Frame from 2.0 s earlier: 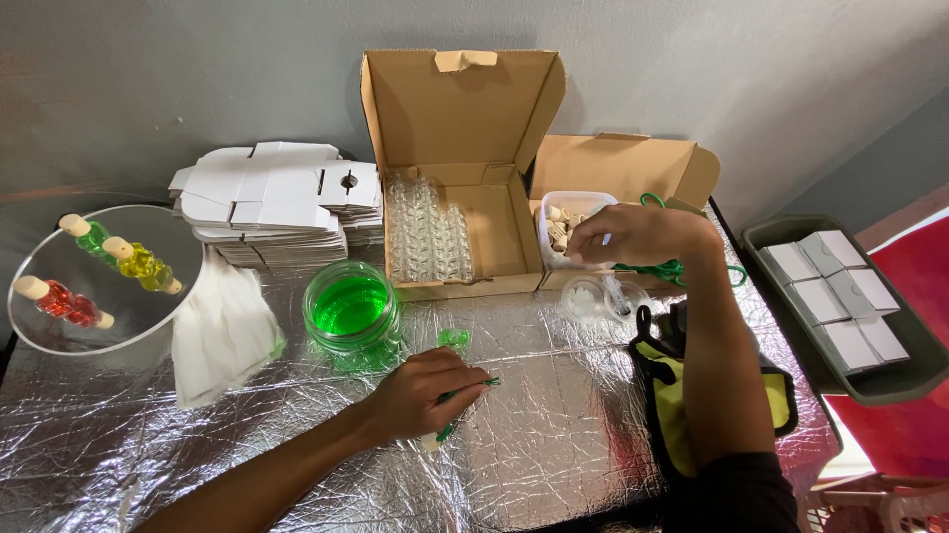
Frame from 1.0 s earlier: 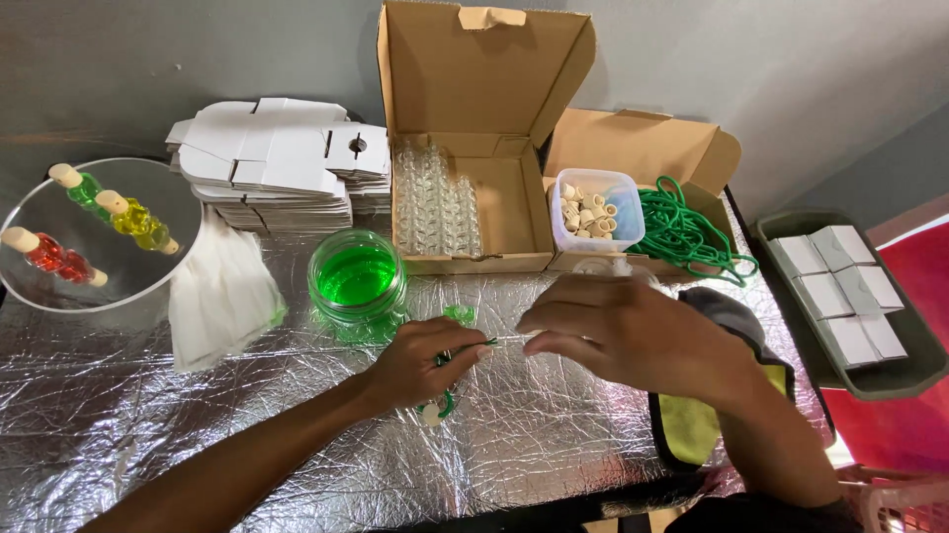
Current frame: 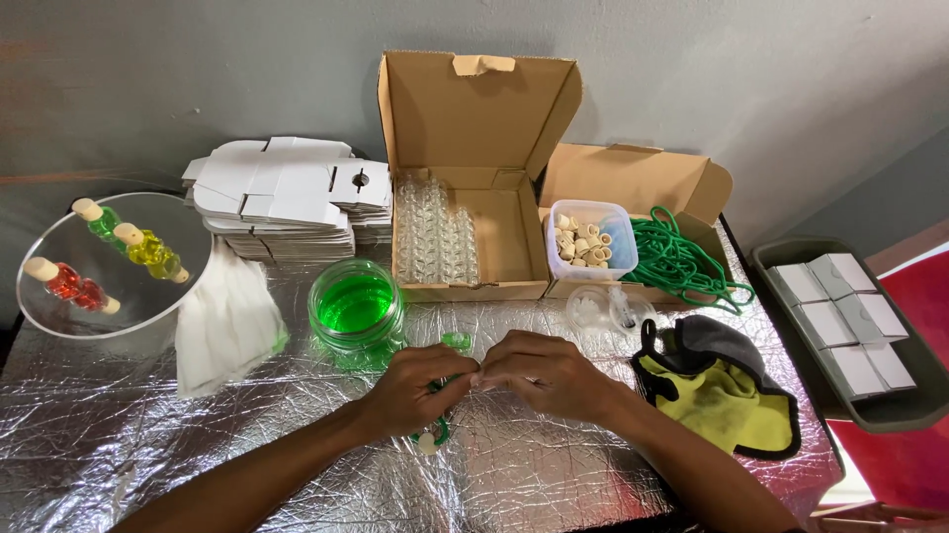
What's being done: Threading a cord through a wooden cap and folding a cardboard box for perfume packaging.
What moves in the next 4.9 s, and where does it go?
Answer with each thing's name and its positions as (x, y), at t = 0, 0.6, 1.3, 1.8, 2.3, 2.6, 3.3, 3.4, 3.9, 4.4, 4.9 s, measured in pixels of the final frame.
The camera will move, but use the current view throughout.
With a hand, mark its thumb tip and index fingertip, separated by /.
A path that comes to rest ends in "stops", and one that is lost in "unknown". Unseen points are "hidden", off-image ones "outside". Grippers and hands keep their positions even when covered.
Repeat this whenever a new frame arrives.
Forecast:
green cord: (440, 415) (441, 420) (442, 419) (441, 422) (442, 422) (442, 420) (557, 329) (551, 332) (514, 369) (492, 358) (472, 357)
wooden cap: (427, 443) (426, 442) (427, 442) (427, 442) (426, 445) (427, 444) (455, 373) (452, 372) (457, 358) stops
small wooden bead: hidden (484, 378) (488, 373) (481, 371) (479, 367) (477, 372) (468, 371) (466, 369) (468, 357) (471, 356) (480, 359)
left hand: (473, 378)/(485, 375) (473, 374)/(486, 376) (473, 372)/(489, 369) (475, 372)/(476, 379) (472, 375)/(479, 367) (478, 377)/(486, 364) (469, 379)/(477, 375) (469, 376)/(480, 369) (457, 359)/(482, 348) (458, 362)/(457, 336) (464, 365)/(467, 352)
right hand: (483, 378)/(483, 384) (482, 386)/(484, 378) (481, 385)/(494, 377) (486, 373)/(481, 374) (482, 371)/(480, 367) (480, 376)/(485, 376) (674, 292)/(658, 291) (667, 304)/(650, 299) (560, 342)/(551, 330) (481, 360)/(471, 349) (503, 349)/(484, 356)

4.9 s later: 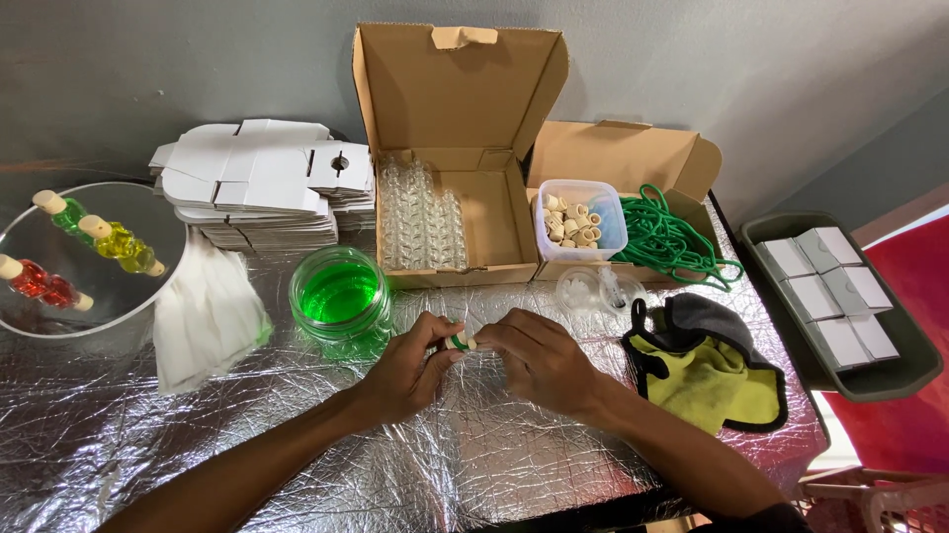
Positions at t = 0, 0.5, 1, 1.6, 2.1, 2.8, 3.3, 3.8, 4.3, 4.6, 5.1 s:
green cord: (463, 342) (477, 333) (498, 331) (500, 330) (498, 334) (512, 312) (499, 314) (492, 328) (489, 323) (494, 324) (503, 327)
wooden cap: (452, 341) (454, 341) (443, 327) (450, 332) (454, 339) (494, 303) (480, 316) (468, 331) (474, 325) (471, 330) (479, 326)
small wooden bead: (472, 343) (471, 338) (471, 332) (473, 332) (469, 336) (484, 321) (494, 311) hidden hidden hidden (490, 320)
left hand: (455, 350)/(458, 337) (458, 351)/(466, 335) (442, 332)/(452, 318) (449, 339)/(459, 324) (453, 347)/(460, 319) (451, 348)/(455, 304) (455, 342)/(446, 292) (467, 353)/(454, 299) (466, 343)/(470, 322) stops
right hand: (495, 333)/(475, 341) (491, 325)/(484, 325) (483, 338)/(480, 334) (484, 341)/(476, 332) (475, 340)/(461, 321) (501, 309)/(480, 292) (490, 318)/(475, 303) (478, 331)/(458, 323) (484, 327)/(466, 316) (484, 330)/(463, 327) (483, 329)/(478, 317)

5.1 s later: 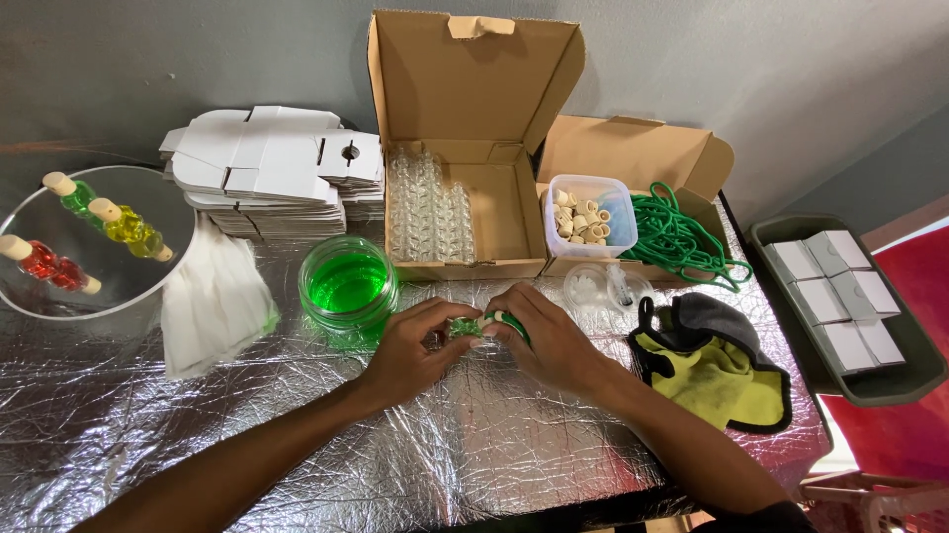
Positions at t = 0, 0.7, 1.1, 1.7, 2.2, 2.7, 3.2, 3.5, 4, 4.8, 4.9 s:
green cord: (512, 323) (520, 318) (520, 318) (516, 323) (509, 316) (520, 320) (524, 322) (519, 326) (519, 342) (510, 335) (508, 335)
wooden cap: (488, 321) (495, 312) (495, 313) (493, 318) (494, 319) (495, 317) (498, 321) (492, 319) (494, 344) (485, 335) (482, 333)
small glass bottle of green perfume: (464, 327) (477, 319) (477, 320) (472, 325) (478, 332) (477, 329) (480, 336) (477, 336) (476, 356) (471, 346) (469, 342)
left hand: (477, 335)/(478, 313) (471, 336)/(478, 302) (471, 336)/(485, 308) (480, 352)/(464, 311) (465, 326)/(488, 320) (480, 356)/(485, 318) (477, 359)/(487, 340) (473, 357)/(491, 331) (481, 390)/(476, 354) (487, 371)/(467, 343) (486, 361)/(471, 342)
right hand: (492, 324)/(487, 312) (498, 319)/(495, 307) (499, 320)/(495, 308) (494, 323)/(493, 309) (505, 323)/(493, 309) (500, 324)/(495, 309) (498, 319)/(498, 318) (501, 322)/(490, 313) (490, 342)/(498, 346) (483, 336)/(480, 331) (481, 336)/(476, 325)

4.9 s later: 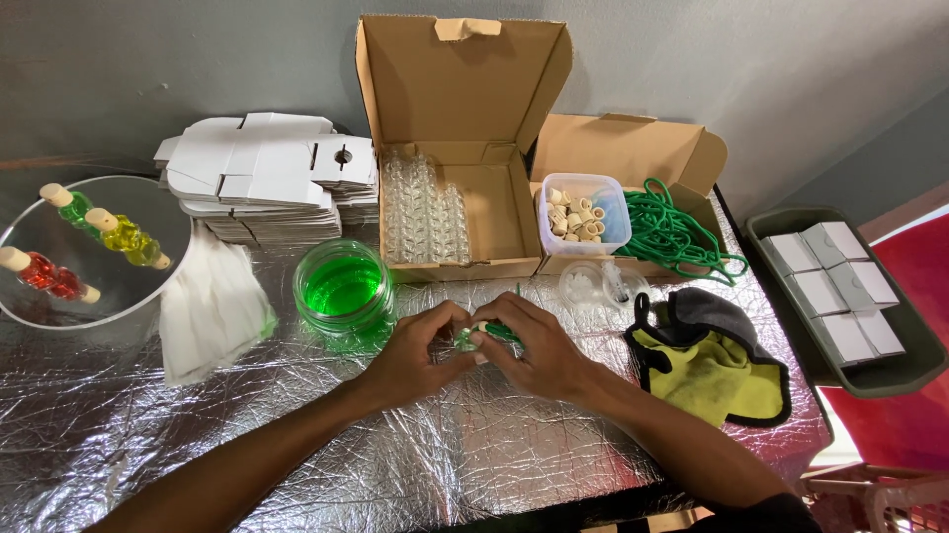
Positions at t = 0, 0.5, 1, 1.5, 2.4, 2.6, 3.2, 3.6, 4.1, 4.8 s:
green cord: (503, 333) (493, 334) (496, 331) (505, 332) (502, 302) (489, 316) (504, 329) (500, 331) (502, 331) (506, 323)
left hand: (482, 359)/(467, 341) (473, 343)/(476, 325) (476, 345)/(481, 328) (478, 345)/(478, 338) (473, 352)/(479, 329) (474, 351)/(480, 329) (469, 350)/(473, 315) (468, 351)/(476, 317) (472, 345)/(475, 325) (474, 347)/(473, 336)
right hand: (476, 335)/(471, 324) (469, 334)/(464, 325) (472, 331)/(472, 329) (480, 327)/(476, 326) (499, 301)/(491, 286) (486, 325)/(472, 305) (497, 329)/(489, 317) (483, 329)/(477, 323) (480, 329)/(473, 322) (491, 319)/(487, 316)

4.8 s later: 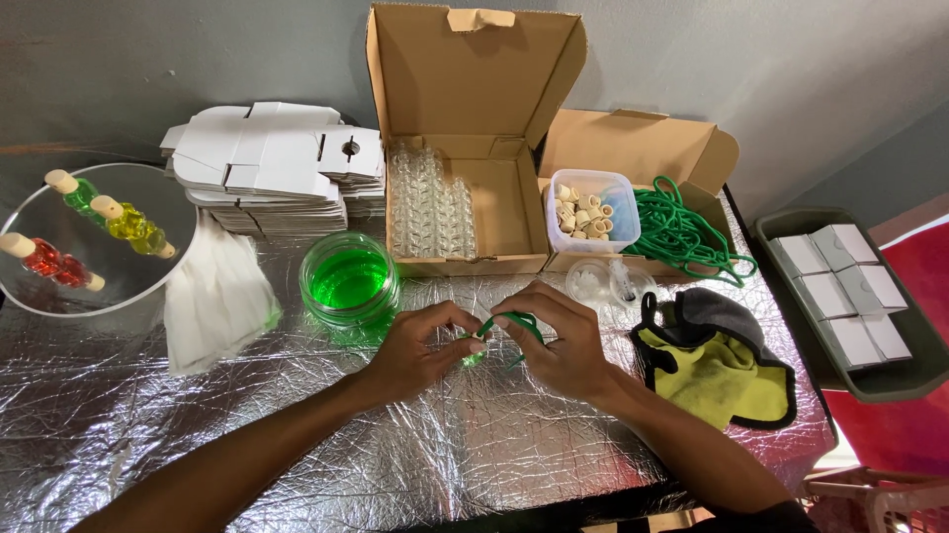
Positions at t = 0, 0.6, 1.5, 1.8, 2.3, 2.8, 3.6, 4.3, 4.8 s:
small glass bottle of green perfume: (472, 354) (471, 352) (466, 336) (466, 337) (463, 338) (463, 335) (466, 340) stops
right hand: (498, 316)/(494, 313) (503, 318)/(500, 315) (522, 306)/(520, 306) (513, 326)/(495, 287) (486, 332)/(475, 327) (482, 334)/(492, 332) (496, 329)/(506, 324) (497, 323)/(501, 329) (510, 316)/(507, 326)

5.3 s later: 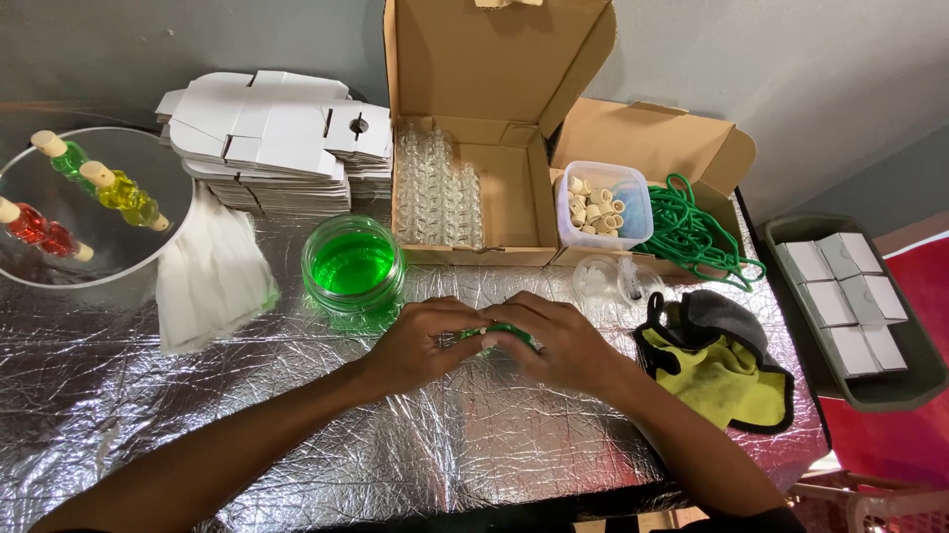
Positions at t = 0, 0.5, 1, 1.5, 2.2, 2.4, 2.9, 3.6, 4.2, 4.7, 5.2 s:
green cord: (509, 330) (510, 309) (500, 296) (518, 281) (520, 279) (528, 272) stops
wooden cap: (485, 327) (485, 320) (485, 314) (508, 284) (506, 283) stops
small glass bottle of green perfume: (469, 336) (480, 345) (475, 317) (496, 289) stops
flat die-cut cardboard box blank: (274, 121) (274, 121) (274, 121) (274, 121) (274, 121) (274, 121) (268, 124) (197, 126) (453, 369) (484, 356) (461, 370)
left hand: (486, 341)/(501, 328) (487, 337)/(500, 323) (477, 327)/(491, 302) (475, 324)/(478, 282) (406, 275)/(406, 268) (331, 181)/(330, 144) (301, 173)/(303, 141) (264, 146)/(241, 116) (403, 311)/(420, 324) (446, 374)/(434, 307) (435, 352)/(452, 318)
right hand: (491, 330)/(481, 312) (512, 320)/(493, 321) (514, 300)/(495, 304) (524, 272)/(509, 269) (535, 284)/(514, 256) (514, 317)/(498, 304) (469, 390)/(455, 382) (461, 380)/(445, 360) (517, 383)/(462, 349) (513, 345)/(541, 321) (499, 334)/(498, 321)

